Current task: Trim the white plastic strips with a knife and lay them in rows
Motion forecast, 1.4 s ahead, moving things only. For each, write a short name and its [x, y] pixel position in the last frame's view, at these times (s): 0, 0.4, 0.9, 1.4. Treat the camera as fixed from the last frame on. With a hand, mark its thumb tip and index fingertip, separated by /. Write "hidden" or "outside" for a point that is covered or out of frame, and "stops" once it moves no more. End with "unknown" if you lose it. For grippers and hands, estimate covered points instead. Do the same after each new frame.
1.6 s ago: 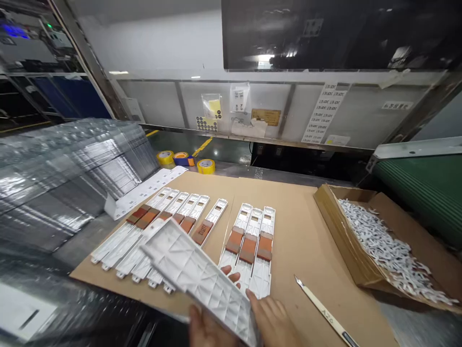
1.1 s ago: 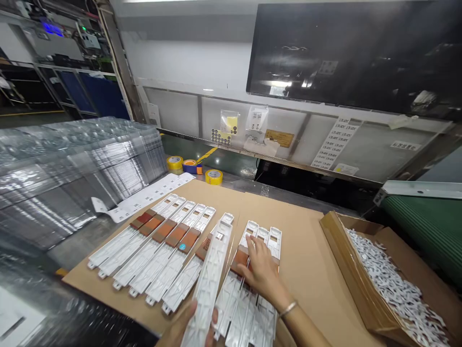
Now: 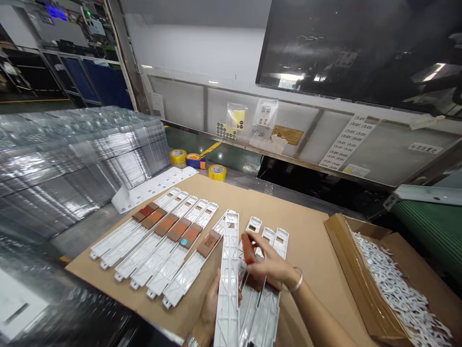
ribbed white plastic strip: [230, 281] [236, 291] [236, 303] [237, 286]
orange block with brown tape: [248, 250] [235, 292] [236, 310] [233, 300]
left hand: [223, 268]/[240, 279] [226, 287]/[238, 281] [234, 329]/[244, 305] [233, 325]/[226, 292]
right hand: [248, 266]/[243, 236] [245, 317]/[233, 264] [234, 332]/[249, 270] [245, 268]/[236, 265]

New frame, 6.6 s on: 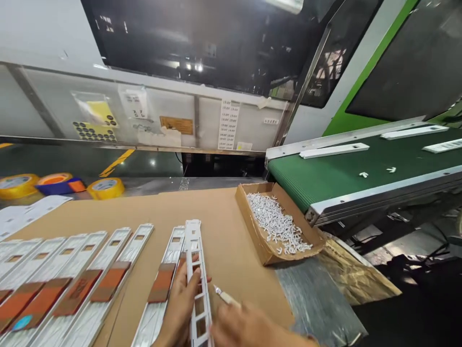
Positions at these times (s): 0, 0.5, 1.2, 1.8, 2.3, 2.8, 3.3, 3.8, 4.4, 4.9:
craft knife with cream handle: [230, 301] [245, 283] [231, 274] [227, 275] [227, 275] [228, 275] [228, 271] [234, 263] [231, 265] [224, 285]
narrow white strip with square holes: [197, 284] [212, 309] [215, 291] stops
left hand: [204, 263]/[200, 257] [206, 316]/[204, 290] [221, 319]/[222, 296] [215, 316]/[222, 297] [215, 314]/[222, 296] [216, 311]/[222, 295] [215, 312]/[221, 296] [215, 318]/[221, 297] [215, 317]/[221, 297] [215, 314]/[222, 298]
right hand: [224, 318]/[221, 305] [247, 282]/[243, 284] [231, 274]/[226, 267] [226, 273]/[226, 277] [225, 271]/[227, 276] [227, 271]/[229, 276] [226, 267]/[229, 274] [230, 265]/[230, 266] [225, 268]/[225, 266] [222, 278]/[217, 275]

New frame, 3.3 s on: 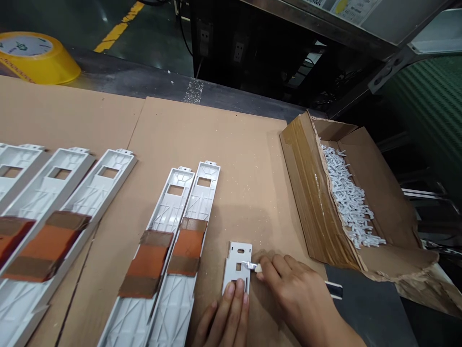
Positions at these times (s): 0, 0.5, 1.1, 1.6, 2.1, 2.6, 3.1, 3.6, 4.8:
craft knife with cream handle: [266, 270] [274, 254] [274, 264] [261, 299] [266, 274] [266, 273] [266, 273] [267, 269] [285, 255]
left hand: [239, 327]/[247, 294] [236, 330]/[247, 295] [237, 330]/[247, 297] [238, 329]/[248, 298] [237, 330]/[247, 296] [240, 329]/[247, 295] [239, 329]/[247, 296] [239, 331]/[248, 296] [243, 334]/[253, 302]
right hand: [266, 268]/[264, 269] [265, 254]/[267, 257] [263, 267]/[260, 258] [255, 282]/[245, 270] [262, 271]/[266, 280] [261, 270]/[267, 280] [260, 270]/[266, 278] [258, 267]/[266, 272] [281, 254]/[276, 254]

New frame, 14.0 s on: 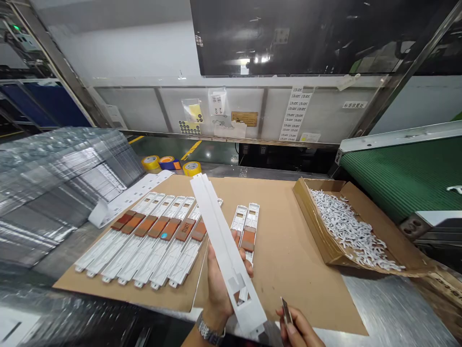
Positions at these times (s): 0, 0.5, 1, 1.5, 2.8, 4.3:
craft knife with cream handle: [295, 258] [288, 263] [283, 268] [286, 270] [246, 339] [289, 318]
wide white plastic strip: [226, 253] [254, 272] [264, 280] [264, 284] [212, 262] [209, 247]
left hand: [214, 243]/[235, 234] [241, 282]/[277, 301] [230, 303]/[259, 306] [244, 303]/outside [202, 247]/[216, 235] [223, 253]/[223, 249]

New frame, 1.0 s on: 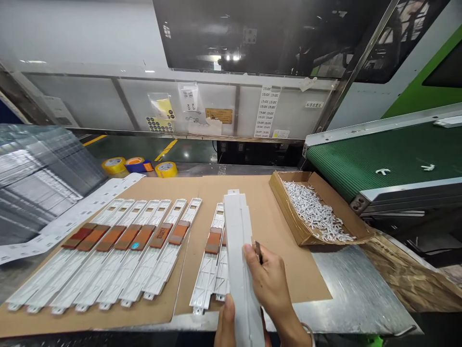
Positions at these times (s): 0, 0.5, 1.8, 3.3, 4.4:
craft knife with cream handle: [259, 254] [262, 255] [227, 330] [267, 299] [269, 286]
wide white plastic strip: [243, 270] [244, 273] [190, 262] [186, 247] [190, 251]
left hand: [212, 299]/[241, 295] [226, 296]/[262, 329] [179, 249]/[193, 234] [201, 251]/[201, 247] [203, 251]/[200, 250]
right hand: [245, 247]/[249, 268] [247, 247]/[246, 265] [231, 329]/outside [266, 314]/[264, 287] [274, 300]/[270, 280]

